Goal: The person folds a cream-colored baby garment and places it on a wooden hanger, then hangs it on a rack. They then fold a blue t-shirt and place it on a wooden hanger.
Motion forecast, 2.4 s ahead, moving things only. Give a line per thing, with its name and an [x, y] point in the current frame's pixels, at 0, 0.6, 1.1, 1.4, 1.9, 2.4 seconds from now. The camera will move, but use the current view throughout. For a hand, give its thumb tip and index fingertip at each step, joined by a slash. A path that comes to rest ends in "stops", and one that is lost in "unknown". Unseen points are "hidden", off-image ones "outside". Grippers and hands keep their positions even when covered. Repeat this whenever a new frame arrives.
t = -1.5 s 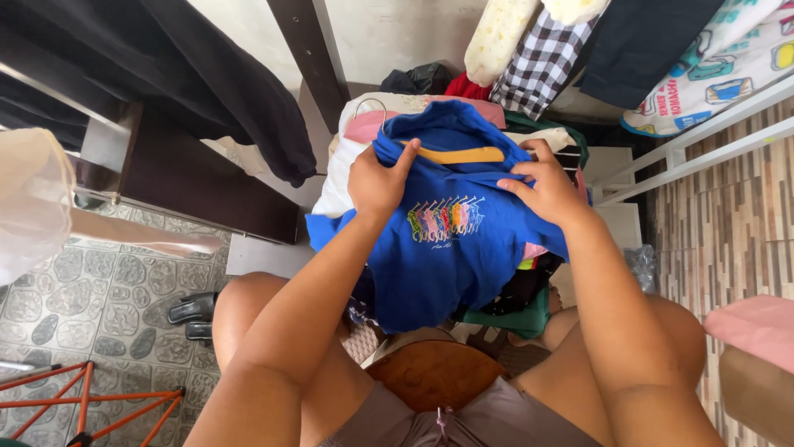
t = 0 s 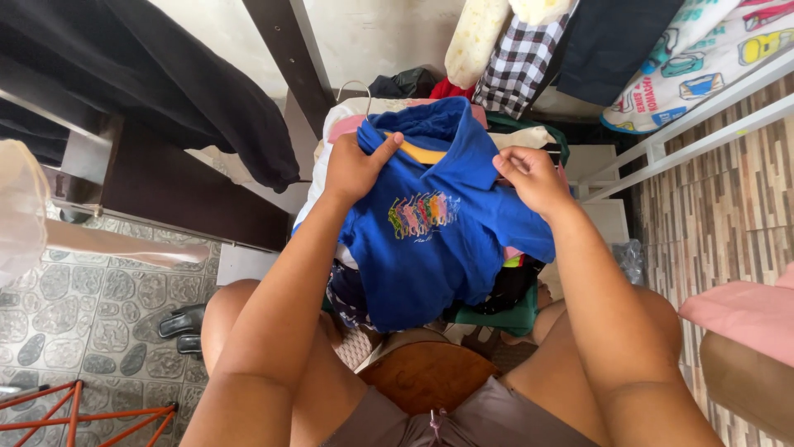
blue hooded t-shirt with colorful print: [424, 223] [448, 232] [446, 234] [444, 231] [443, 229] [436, 222]
wooden hanger with metal hook: [409, 149] [438, 183] [442, 173] [466, 154] [449, 151] [442, 149]
left hand: [402, 135]/[384, 158] [454, 174]/[430, 189] [446, 172]/[425, 180] [425, 194]/[397, 185] [417, 185]/[396, 177] [405, 177]/[387, 167]
right hand: [491, 157]/[491, 165] [497, 134]/[498, 126] [441, 183]/[443, 172] [484, 156]/[489, 150] [476, 188]/[504, 118] [481, 187]/[497, 180]

